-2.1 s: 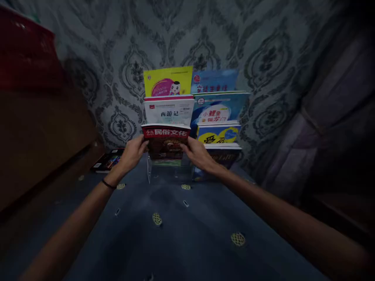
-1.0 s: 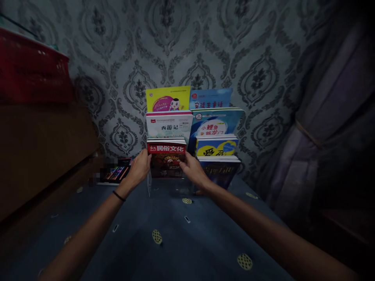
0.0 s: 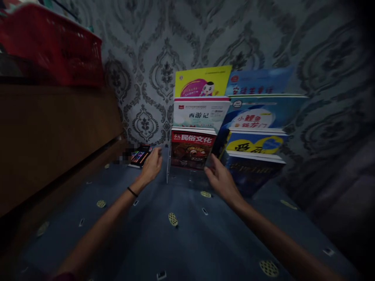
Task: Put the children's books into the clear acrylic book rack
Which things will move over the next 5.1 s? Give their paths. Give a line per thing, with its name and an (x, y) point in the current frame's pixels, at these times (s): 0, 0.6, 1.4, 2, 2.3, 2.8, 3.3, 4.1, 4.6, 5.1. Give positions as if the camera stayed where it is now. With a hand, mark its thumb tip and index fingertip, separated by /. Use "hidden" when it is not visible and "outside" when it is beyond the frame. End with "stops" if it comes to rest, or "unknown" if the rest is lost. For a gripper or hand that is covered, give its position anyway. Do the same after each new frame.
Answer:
orange and black animal book with lion cover: (138, 156) (132, 160) (138, 209) (155, 233) (153, 234) (154, 236) (156, 241) (155, 238) (165, 246) (162, 256)
left hand: (160, 156)/(162, 150) (137, 169)/(137, 161) (143, 225)/(145, 221) (144, 223)/(145, 209) (140, 222)/(142, 207) (134, 229)/(138, 210) (132, 230)/(137, 214) (147, 257)/(147, 247) (142, 223)/(132, 245) (134, 233)/(134, 238)
right hand: (205, 166)/(206, 151) (183, 224)/(175, 215) (182, 221)/(173, 212) (148, 235)/(144, 217) (160, 229)/(159, 209) (171, 229)/(168, 210) (174, 272)/(166, 239) (177, 258)/(167, 245) (191, 234)/(187, 219) (182, 215)/(176, 209)

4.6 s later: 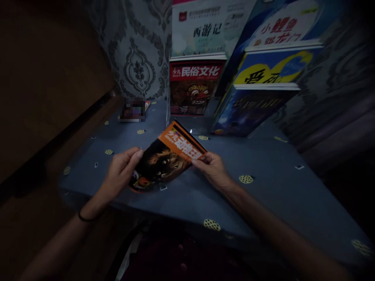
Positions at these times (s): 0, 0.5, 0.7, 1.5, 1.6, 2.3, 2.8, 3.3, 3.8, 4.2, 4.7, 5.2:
orange and black animal book with lion cover: (165, 158) (166, 174) (165, 174) (167, 172) (166, 173) (166, 173) (165, 173) (158, 171) (157, 166) (157, 164) (158, 165) (155, 170)
left hand: (145, 150)/(139, 167) (142, 166)/(142, 170) (150, 165)/(153, 157) (159, 167)/(164, 160) (166, 172)/(176, 166) (151, 203)/(163, 195) (140, 202)/(149, 193) (128, 170)/(135, 167) (183, 170)/(180, 163) (178, 163)/(178, 164) (180, 172)/(180, 166) (147, 164)/(149, 160)
right hand: (189, 159)/(186, 152) (182, 153)/(177, 149) (153, 161)/(146, 152) (182, 154)/(174, 148) (180, 156)/(173, 149) (177, 177)/(168, 167) (183, 218)/(166, 206) (157, 237)/(142, 228) (205, 172)/(194, 168) (207, 164)/(197, 158) (195, 166)/(184, 160) (182, 172)/(175, 161)

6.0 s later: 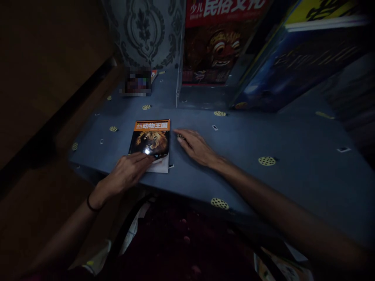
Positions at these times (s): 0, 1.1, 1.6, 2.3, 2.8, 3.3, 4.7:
orange and black animal book with lion cover: (150, 144) (150, 147) (162, 138) (172, 122) (170, 125) (175, 123) (181, 136)
left hand: (150, 165)/(157, 160) (137, 140)/(133, 127) (147, 127)/(149, 127) (143, 109)/(157, 106) (159, 124)/(159, 118) (164, 123)/(163, 112) (178, 114)/(179, 119)
right hand: (178, 139)/(170, 132) (166, 156)/(158, 144) (174, 134)/(168, 132) (189, 126)/(180, 115) (188, 129)/(185, 110) (193, 130)/(189, 113) (215, 110)/(206, 116)

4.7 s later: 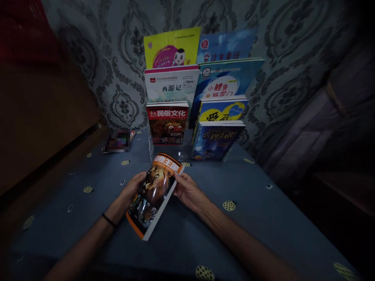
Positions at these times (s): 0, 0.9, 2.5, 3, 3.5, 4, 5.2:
orange and black animal book with lion cover: (154, 194) (161, 165) (158, 158) (159, 183) (157, 192) stops
left hand: (150, 172)/(152, 175) (143, 158)/(147, 158) (144, 157)/(145, 156) (150, 172)/(148, 170) (152, 181)/(150, 172) (152, 182)/(151, 172) (151, 181)/(148, 170)
right hand: (173, 173)/(170, 174) (173, 168)/(169, 158) (174, 162)/(167, 162) (180, 183)/(167, 178) (159, 188)/(148, 178) (167, 183)/(169, 171) (175, 179)/(178, 169)

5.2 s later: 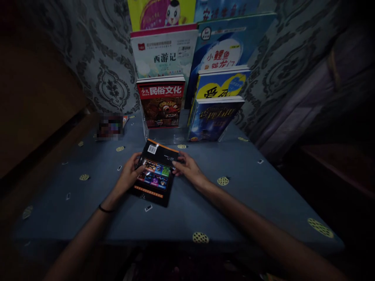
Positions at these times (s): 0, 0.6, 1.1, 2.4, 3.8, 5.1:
orange and black animal book with lion cover: (155, 172) (155, 161) (159, 176) (162, 170) (160, 139) (160, 104)
left hand: (149, 164)/(144, 155) (144, 157)/(139, 146) (139, 178)/(147, 174) (147, 162)/(147, 156) (141, 143)/(145, 134) (135, 104)/(137, 96)
right hand: (172, 161)/(175, 151) (168, 157)/(172, 149) (184, 181)/(167, 178) (174, 155)/(170, 150) (179, 139)/(173, 137) (184, 100)/(182, 103)

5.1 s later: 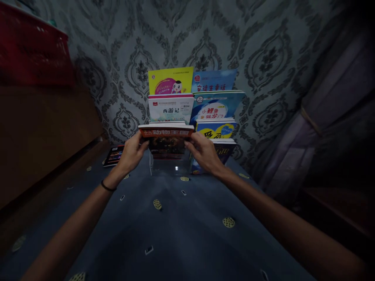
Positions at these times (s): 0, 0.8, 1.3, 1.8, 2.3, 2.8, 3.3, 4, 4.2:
left hand: (147, 142)/(150, 135) (151, 136)/(153, 132) (153, 134)/(156, 127) (151, 138)/(153, 134) (151, 136)/(149, 117) (152, 133)/(152, 120) (152, 139)/(154, 130) (152, 139)/(155, 133) (152, 138)/(154, 134)
right hand: (186, 142)/(184, 144) (186, 136)/(181, 136) (184, 137)/(182, 137) (181, 144)/(180, 141) (180, 139)/(183, 122) (177, 138)/(178, 120) (178, 136)/(181, 123) (179, 139)/(178, 131) (178, 139)/(178, 130)

